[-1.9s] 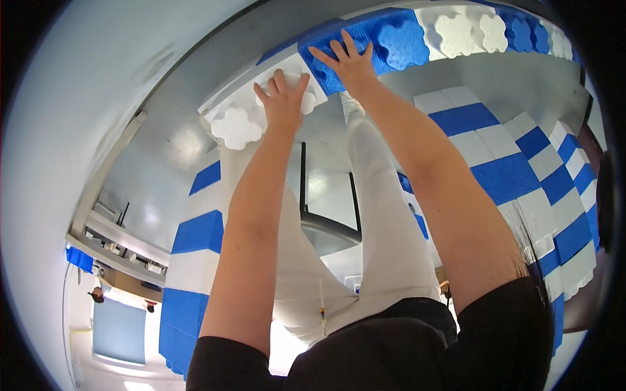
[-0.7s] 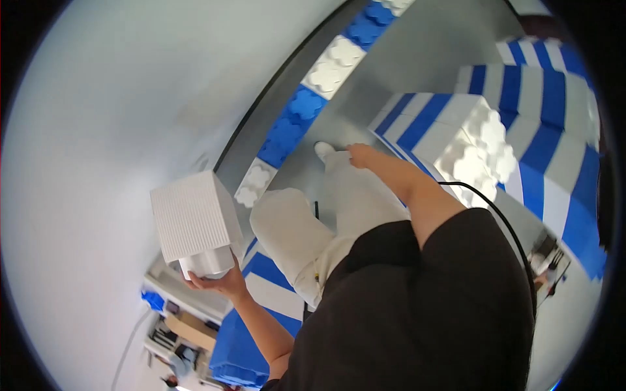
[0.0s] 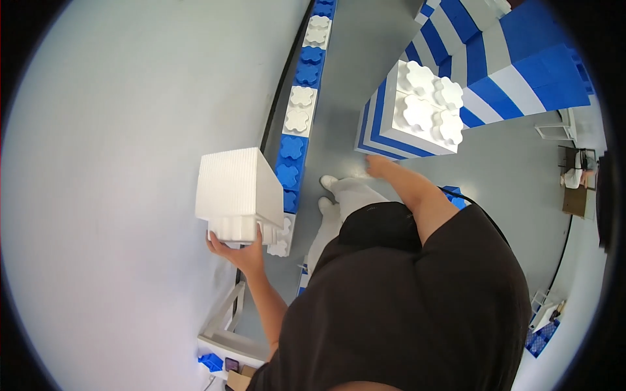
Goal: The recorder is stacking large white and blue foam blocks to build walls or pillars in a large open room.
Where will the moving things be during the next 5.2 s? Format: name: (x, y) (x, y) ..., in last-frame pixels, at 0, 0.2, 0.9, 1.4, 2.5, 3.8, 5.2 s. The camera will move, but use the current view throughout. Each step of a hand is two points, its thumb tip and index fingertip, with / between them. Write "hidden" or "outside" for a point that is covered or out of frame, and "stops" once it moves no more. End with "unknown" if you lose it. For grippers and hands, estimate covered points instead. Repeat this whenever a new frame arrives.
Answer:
white foam block: (240, 195) (240, 208) (271, 258) (276, 248) (278, 242) (272, 263) (274, 254)
white foam block: (282, 237) (282, 237) (282, 237) (282, 237) (282, 237) (275, 232) (275, 218)
left hand: (255, 227)/(208, 231) (249, 227)/(207, 229) (284, 258)/(263, 238) (282, 249)/(274, 234) (286, 238)/(280, 224) (281, 265)/(271, 247) (309, 154)/(287, 140)
right hand: (368, 170)/(367, 160) (386, 171)/(388, 160) (382, 180)/(380, 170) (354, 175)/(351, 170) (359, 179)/(357, 175) (356, 177)/(354, 173) (306, 131)/(287, 134)

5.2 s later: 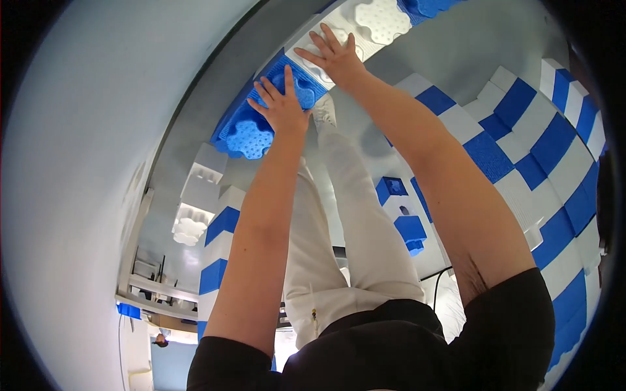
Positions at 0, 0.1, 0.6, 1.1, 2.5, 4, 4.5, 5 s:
blue foam block: (268, 110) (269, 111) (271, 111) (275, 142) outside hidden hidden hidden
blue foam block: (223, 137) (223, 137) (223, 137) (233, 145) (460, 370) outside outside outside
left hand: (309, 111)/(287, 68) (304, 111)/(286, 68) (304, 112)/(288, 74) (312, 172)/(299, 138) unknown
right hand: (330, 66)/(294, 51) (331, 71)/(293, 53) (333, 72)/(294, 52) (334, 59)/(301, 47) (476, 376)/(494, 362) (489, 388)/(502, 367) (495, 386)/(506, 366) outside/(512, 374)

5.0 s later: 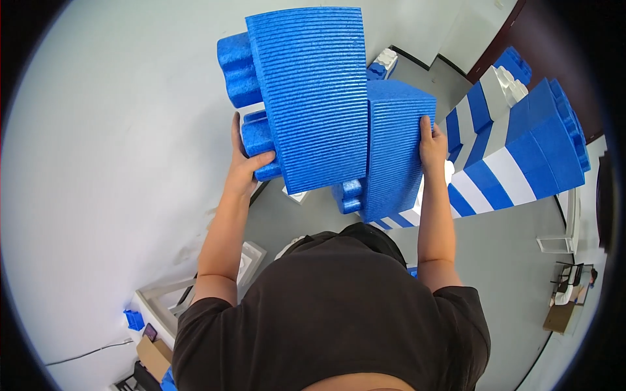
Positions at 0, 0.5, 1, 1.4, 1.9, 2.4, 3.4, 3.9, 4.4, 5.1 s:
blue foam block: (301, 100) (305, 86) (322, 85) (334, 82) (349, 88) (375, 106) (451, 124) (457, 128) (455, 124) (402, 133)
blue foam block: (391, 152) (399, 143) (412, 151) (423, 150) (442, 151) (452, 159) (487, 184) (491, 184) (489, 186) (501, 212)
left hand: (276, 154)/(240, 114) (277, 143)/(245, 98) (288, 136)/(259, 94) (299, 131)/(272, 85) (302, 125)/(286, 87) (322, 103)/(327, 80) (410, 142)/(384, 95) (423, 161)/(405, 90) (427, 156)/(402, 91) (386, 149)/(358, 113)
right hand: (423, 117)/(414, 121) (432, 109)/(424, 114) (447, 115)/(437, 119) (462, 120)/(451, 122) (476, 134)/(468, 134) (482, 143)/(478, 144) (518, 181)/(509, 176) (522, 182)/(511, 179) (522, 181)/(512, 179) (535, 226)/(525, 224)

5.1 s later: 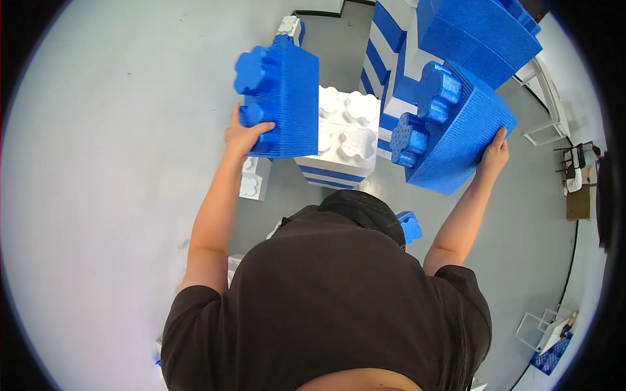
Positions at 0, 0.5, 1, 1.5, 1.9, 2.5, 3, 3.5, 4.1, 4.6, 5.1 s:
blue foam block: (280, 101) (308, 97) (312, 97) (318, 98) (319, 99) (322, 99) (313, 95) (302, 95) stops
blue foam block: (452, 127) (448, 131) (433, 122) (414, 117) (411, 118) hidden hidden (351, 115) stops
left hand: (270, 127)/(234, 106) (313, 108)/(281, 84) (330, 109)/(296, 83) (334, 110)/(301, 81) (336, 115)/(303, 84) (339, 119)/(313, 87) (315, 122)/(301, 82) (332, 151)/(321, 119) (346, 142)/(336, 115) (351, 126)/(339, 104) (348, 129)/(339, 106)
right hand: (502, 127)/(490, 128) (500, 141)/(487, 140) (493, 136)/(478, 128) (473, 123)/(460, 109) (467, 120)/(452, 107) unknown

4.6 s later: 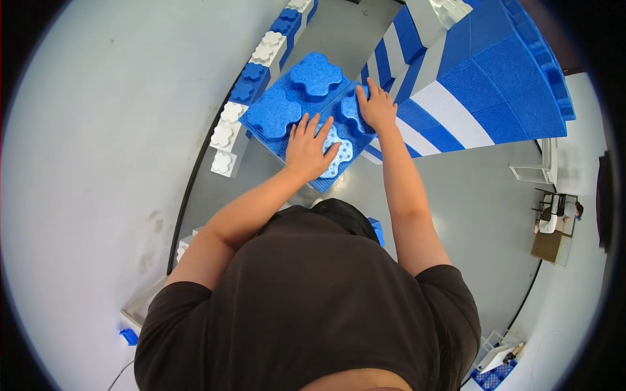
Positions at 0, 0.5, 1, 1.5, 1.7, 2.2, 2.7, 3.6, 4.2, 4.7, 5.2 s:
left hand: (336, 145)/(330, 119) (333, 147)/(329, 121) (331, 149)/(329, 123) (335, 146)/(331, 127) (334, 150)/(332, 132) (322, 134)/(321, 120) (287, 92)/(276, 85) (285, 91)/(279, 86) (282, 91)/(276, 84) (277, 93)/(269, 80) (282, 103)/(270, 90)
right hand: (357, 89)/(371, 80) (355, 92)/(371, 83) (355, 94)/(370, 83) (349, 82)/(364, 76) (348, 87)/(363, 80) (352, 72)/(363, 61) (303, 64)/(319, 49) (308, 130)/(314, 106) (304, 126)/(312, 112) (297, 126)/(302, 115) (318, 120)/(323, 111)

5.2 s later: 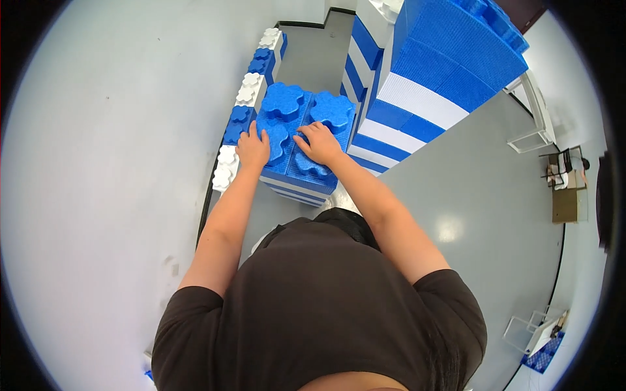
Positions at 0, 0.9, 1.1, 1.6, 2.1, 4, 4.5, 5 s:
left hand: (264, 133)/(252, 123) (262, 280)/(258, 283) (281, 303)/(285, 308) (248, 255)/(245, 257) (220, 284)/(221, 287) (231, 301)/(228, 301) (221, 305)/(207, 295) (220, 292)/(202, 281)
right hand: (297, 140)/(300, 131) (312, 138)/(315, 135) (309, 139)/(312, 135) (315, 131)/(318, 127) (329, 130)/(332, 125) (404, 169)/(412, 164) (255, 239)/(257, 235) (251, 265)/(252, 256)

